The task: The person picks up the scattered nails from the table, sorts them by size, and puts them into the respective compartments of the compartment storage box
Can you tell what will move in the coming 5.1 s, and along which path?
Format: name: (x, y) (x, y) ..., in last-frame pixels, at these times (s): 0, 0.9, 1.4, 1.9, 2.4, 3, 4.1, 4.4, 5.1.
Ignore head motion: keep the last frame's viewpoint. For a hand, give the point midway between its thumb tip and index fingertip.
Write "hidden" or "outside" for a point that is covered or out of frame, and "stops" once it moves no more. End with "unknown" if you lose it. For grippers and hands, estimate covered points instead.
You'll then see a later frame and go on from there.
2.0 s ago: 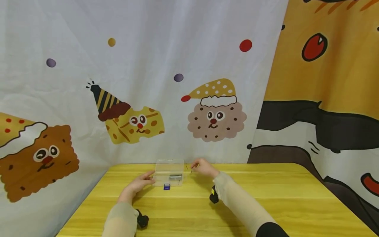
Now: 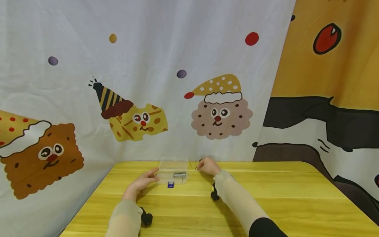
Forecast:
small metal nail: (198, 169) (199, 169) (200, 167) (197, 167) (192, 169) (187, 173) (184, 176) hidden hidden
right hand: (198, 171) (199, 171) (200, 169) (197, 170) (193, 171) (187, 175) (185, 178) (190, 172) (201, 164)

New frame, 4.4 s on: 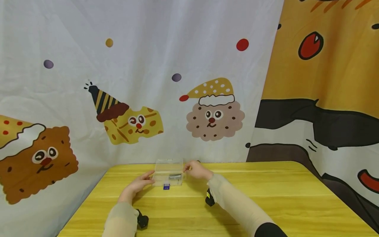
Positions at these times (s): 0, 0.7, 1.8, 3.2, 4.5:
right hand: (185, 173) (196, 165) (193, 169) stops

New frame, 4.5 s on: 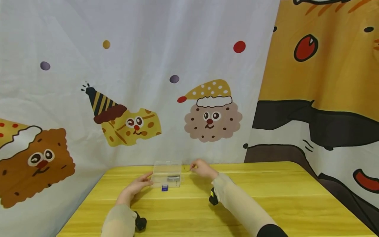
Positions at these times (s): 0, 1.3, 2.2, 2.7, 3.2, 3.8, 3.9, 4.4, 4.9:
small metal nail: (191, 169) (177, 178) hidden hidden hidden hidden hidden hidden hidden
right hand: (191, 171) (178, 179) (180, 178) (190, 168) (190, 167) (186, 168) (185, 168) (186, 169) (190, 172)

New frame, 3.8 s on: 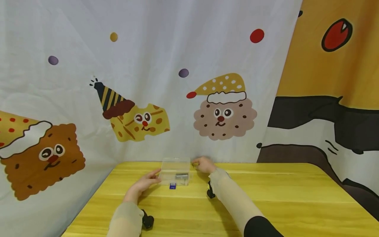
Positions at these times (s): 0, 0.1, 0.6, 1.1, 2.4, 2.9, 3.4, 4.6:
small metal nail: (193, 165) (193, 165) (194, 166) (198, 170) (201, 171) (205, 169) (208, 168) (203, 172)
right hand: (194, 166) (194, 166) (195, 167) (199, 171) (204, 173) (206, 173) (206, 171) (202, 175)

